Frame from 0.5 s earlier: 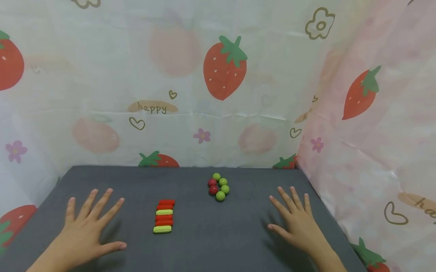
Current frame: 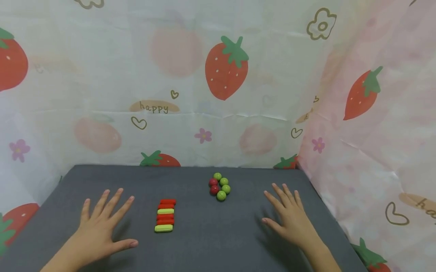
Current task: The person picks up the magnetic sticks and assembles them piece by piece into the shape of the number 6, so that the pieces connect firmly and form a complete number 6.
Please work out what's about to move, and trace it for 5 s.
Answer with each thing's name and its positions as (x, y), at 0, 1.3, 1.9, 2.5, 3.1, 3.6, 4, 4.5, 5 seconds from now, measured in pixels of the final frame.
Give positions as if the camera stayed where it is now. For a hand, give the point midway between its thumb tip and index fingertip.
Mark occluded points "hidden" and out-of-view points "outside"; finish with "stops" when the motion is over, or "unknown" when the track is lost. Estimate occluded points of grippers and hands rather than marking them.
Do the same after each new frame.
green magnetic ball: (221, 195) (221, 195) (221, 195) (221, 195) (221, 195) (221, 196) (221, 196) (220, 197) (227, 202)
left hand: (139, 212) (158, 213) (159, 218) (161, 221) (162, 223) (162, 224) (162, 225) (161, 223) (161, 221)
right hand: (258, 202) (230, 190) (222, 189) (219, 190) (218, 191) (218, 191) (218, 192) (218, 192) (223, 198)

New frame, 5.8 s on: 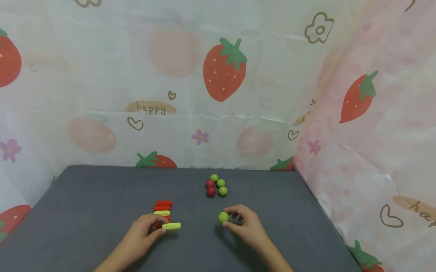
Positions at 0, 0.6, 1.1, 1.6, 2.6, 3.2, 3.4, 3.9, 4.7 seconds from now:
yellow-green magnetic stick: (171, 226) (188, 219) (198, 220) (205, 223) (208, 225) (210, 226) (213, 226) (217, 227) (217, 227)
green magnetic ball: (223, 218) (222, 218) (220, 221) (219, 223) (221, 225) (223, 226) (225, 227) (229, 227) (229, 227)
left hand: (169, 221) (184, 215) (193, 214) (200, 217) (203, 220) (205, 221) (208, 221) (212, 221) (207, 196)
right hand: (220, 212) (220, 212) (217, 214) (216, 216) (218, 219) stops

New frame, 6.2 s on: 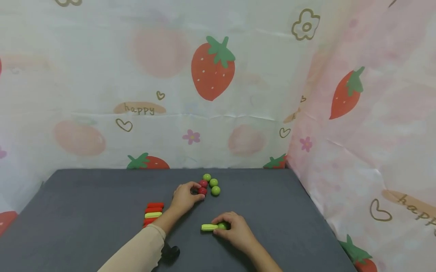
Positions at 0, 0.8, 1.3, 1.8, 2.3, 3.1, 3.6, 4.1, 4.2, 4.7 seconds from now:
red magnetic ball: (202, 191) (189, 207) (184, 224) (188, 230) stops
left hand: (201, 187) (189, 202) (185, 219) (188, 225) (190, 228) (189, 227) (187, 225) (177, 219) (173, 217) (157, 215)

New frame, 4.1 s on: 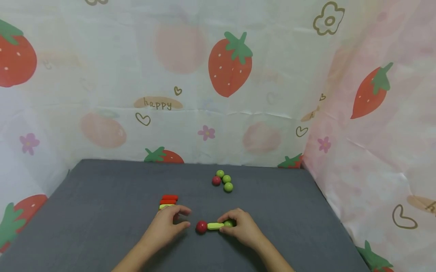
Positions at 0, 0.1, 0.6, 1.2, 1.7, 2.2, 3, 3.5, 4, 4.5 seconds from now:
red magnetic stick: (166, 218) (166, 218) (166, 218) (167, 218) (169, 219) (169, 219) (180, 225) (185, 228) (188, 231) (189, 229)
left hand: (190, 213) (187, 210) (172, 207) (167, 211) (168, 215) (168, 215) (179, 222) (185, 225) stops

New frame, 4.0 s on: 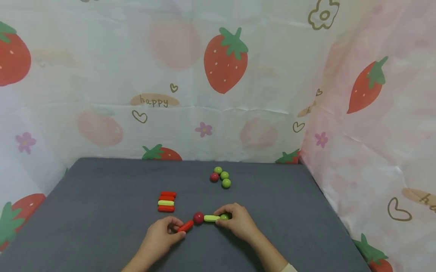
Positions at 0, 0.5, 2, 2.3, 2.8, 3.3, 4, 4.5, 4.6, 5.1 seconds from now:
red magnetic stick: (185, 227) (186, 225) (194, 228) (194, 227) (195, 231) (194, 229) (193, 227) (193, 225) (193, 225) (192, 230)
left hand: (185, 224) (185, 222) (195, 223) (195, 222) (194, 221) (194, 223) (193, 223) stops
right hand: (213, 212) (210, 211) (210, 211) (209, 211) (209, 211) (209, 211) (216, 191) (224, 178) stops

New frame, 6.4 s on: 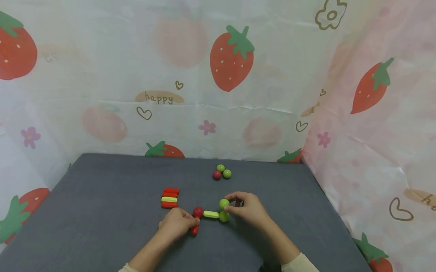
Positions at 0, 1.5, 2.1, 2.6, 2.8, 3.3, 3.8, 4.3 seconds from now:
yellow-green magnetic stick: (211, 215) (214, 201) (214, 197) stops
green magnetic ball: (223, 216) (226, 201) stops
red magnetic ball: (198, 212) (201, 201) stops
red magnetic stick: (196, 227) (202, 213) (203, 211) (202, 207) stops
green magnetic ball: (224, 204) (202, 225) (202, 225) (203, 223) (202, 222) (202, 219) stops
left hand: (196, 217) (201, 205) (198, 206) (180, 201) (172, 200) (170, 202) stops
right hand: (221, 199) (202, 219) (202, 218) (202, 217) (202, 216) (203, 213) stops

